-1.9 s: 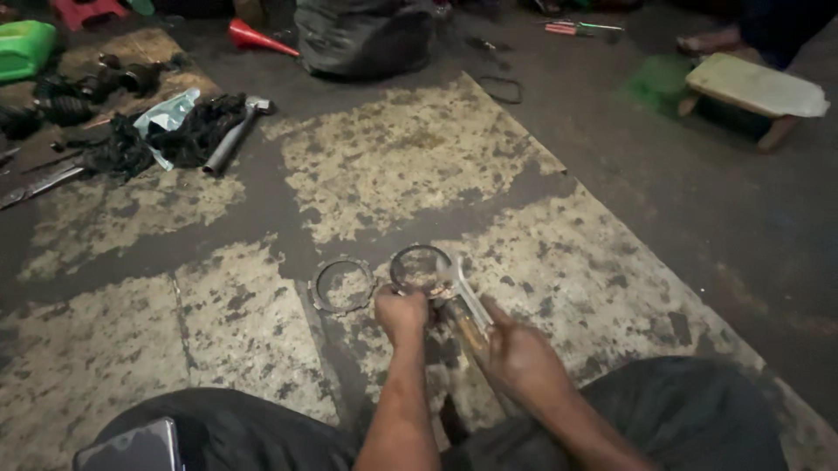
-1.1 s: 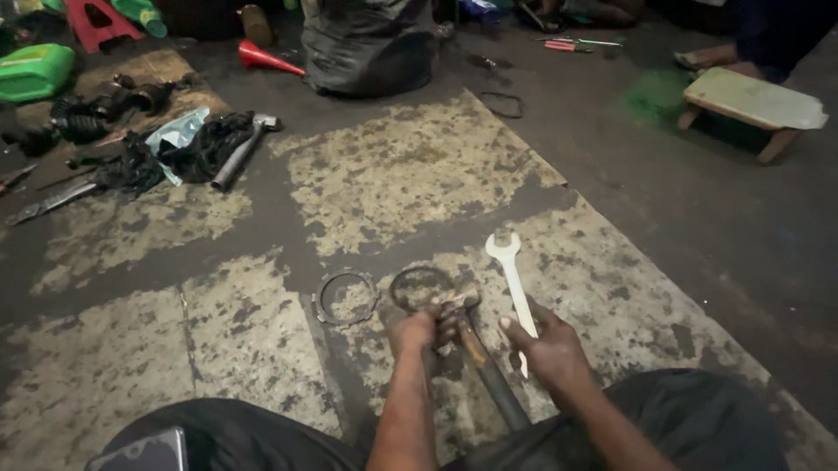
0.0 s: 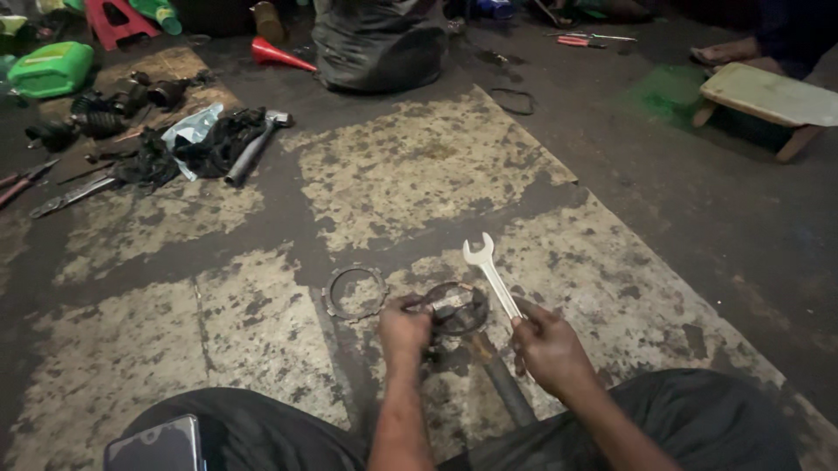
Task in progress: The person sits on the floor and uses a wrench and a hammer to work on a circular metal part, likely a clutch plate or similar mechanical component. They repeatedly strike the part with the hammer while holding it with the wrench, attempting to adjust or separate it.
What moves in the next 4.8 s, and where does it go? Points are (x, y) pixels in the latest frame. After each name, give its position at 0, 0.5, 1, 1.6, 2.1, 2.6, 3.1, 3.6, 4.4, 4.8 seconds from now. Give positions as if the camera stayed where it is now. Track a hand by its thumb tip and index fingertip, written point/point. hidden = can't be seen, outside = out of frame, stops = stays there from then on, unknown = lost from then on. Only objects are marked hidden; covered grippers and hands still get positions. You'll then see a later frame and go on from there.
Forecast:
silver open-end wrench: (500, 290) (502, 303) (496, 319) (506, 277) (504, 277) (491, 315) (502, 279) (505, 272) (505, 283) (489, 312)
dark metal clutch ring: (456, 309) (462, 320) (463, 326) (464, 319) stops
left hand: (427, 306)/(414, 296) (435, 302)/(432, 286) stops
right hand: (514, 321)/(509, 306) (519, 332)/(518, 309) (512, 340)/(508, 316) (524, 326)/(524, 295) (514, 327)/(512, 290) (508, 334)/(504, 298) (520, 327)/(521, 284) (516, 326)/(513, 285) (519, 328)/(514, 293) (512, 336)/(505, 315)

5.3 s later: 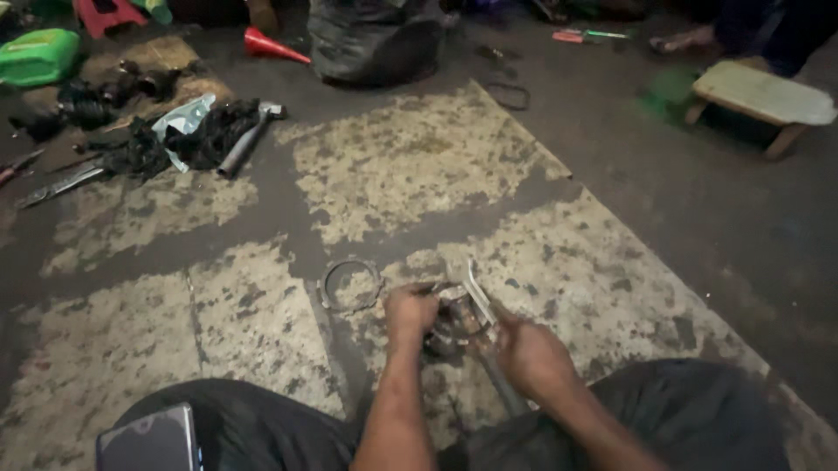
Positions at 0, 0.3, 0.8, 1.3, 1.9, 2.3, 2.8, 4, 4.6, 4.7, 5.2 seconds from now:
silver open-end wrench: (483, 304) (482, 302) (482, 305) (487, 276) (485, 303) (481, 304) (485, 284) (491, 284) (489, 279) (498, 267) (482, 303)
right hand: (500, 326)/(494, 289) (503, 326)/(494, 286) (502, 331)/(494, 292) (509, 317)/(504, 281) (505, 325)/(499, 306) (502, 327)/(491, 299) (505, 328)/(500, 295) (510, 325)/(506, 288) (508, 324)/(505, 288) (510, 323)/(508, 291) (501, 331)/(492, 296)

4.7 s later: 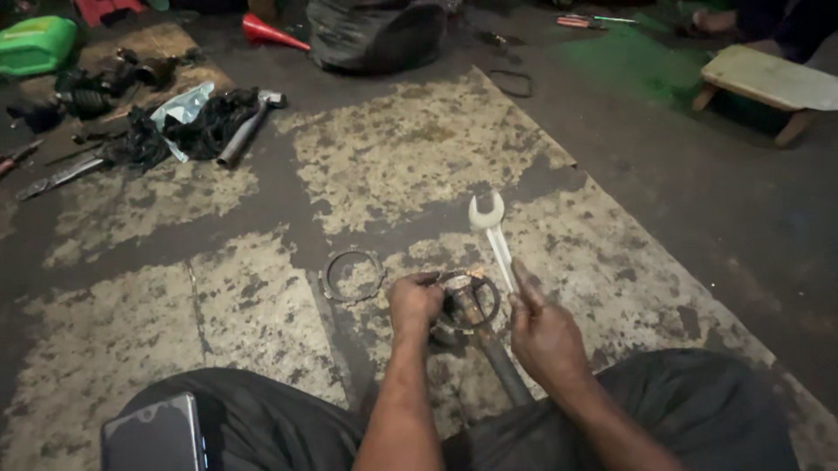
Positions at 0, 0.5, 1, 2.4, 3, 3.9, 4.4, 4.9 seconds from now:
silver open-end wrench: (503, 258) (487, 293) (493, 261) (482, 300) (496, 256) (495, 267) (493, 295) (501, 251)
right hand: (515, 314)/(513, 282) (506, 322)/(497, 287) (509, 314)/(506, 275) (496, 335)/(492, 292) (514, 308)/(518, 267) (516, 312)/(508, 273) (512, 319)/(505, 279) (518, 304)/(521, 266)

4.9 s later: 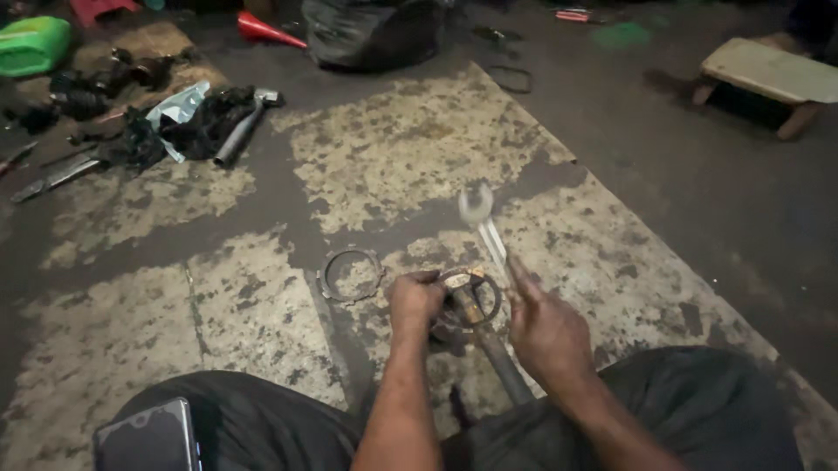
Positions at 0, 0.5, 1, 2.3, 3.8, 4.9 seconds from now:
silver open-end wrench: (498, 251) (494, 253) (490, 285) (496, 262) (491, 259) (494, 284)
right hand: (515, 304)/(518, 265) (505, 306)/(506, 262) (506, 316)/(501, 276) (512, 312)/(512, 270) (505, 313)/(505, 274) (510, 309)/(505, 274)

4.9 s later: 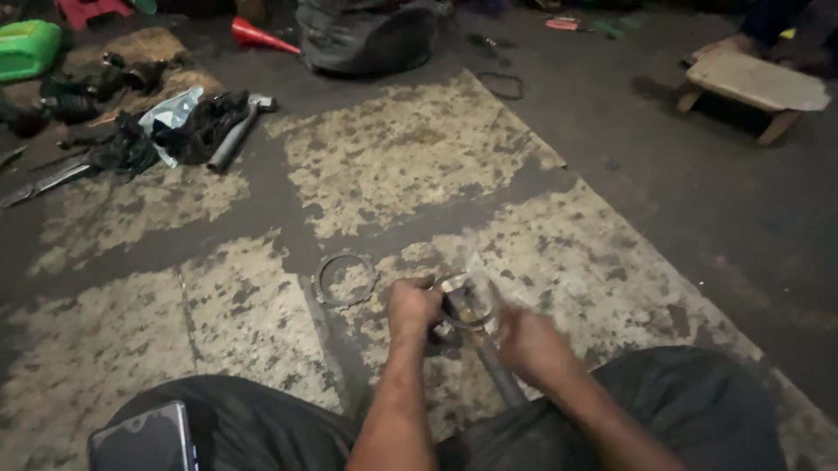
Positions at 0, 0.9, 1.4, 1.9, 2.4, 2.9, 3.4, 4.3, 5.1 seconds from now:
silver open-end wrench: (488, 288) (483, 285) (495, 257) (477, 297) (496, 261) (480, 299) (488, 272) (484, 285) (479, 300)
right hand: (504, 312)/(499, 279) (502, 317)/(498, 283) (508, 317)/(506, 288) (500, 321)/(496, 297) (510, 307)/(507, 287) (501, 326)/(495, 297) (507, 310)/(508, 280) (500, 312)/(497, 282) (499, 331)/(490, 295)

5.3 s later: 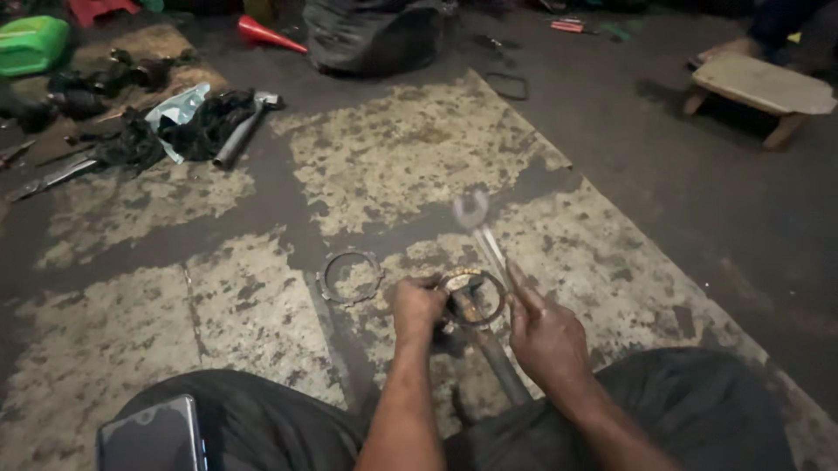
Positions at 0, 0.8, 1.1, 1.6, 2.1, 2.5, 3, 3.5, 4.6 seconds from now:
silver open-end wrench: (495, 254) (495, 264) (500, 254) (482, 294) (491, 269) (496, 260) (482, 296) (498, 267) (490, 293)
right hand: (511, 305)/(511, 264) (520, 316)/(514, 281) (516, 308)/(512, 276) (508, 323)/(498, 292) (511, 318)/(510, 281) (512, 310)/(510, 278) (506, 324)/(501, 297) (514, 310)/(512, 276) (510, 323)/(505, 293)

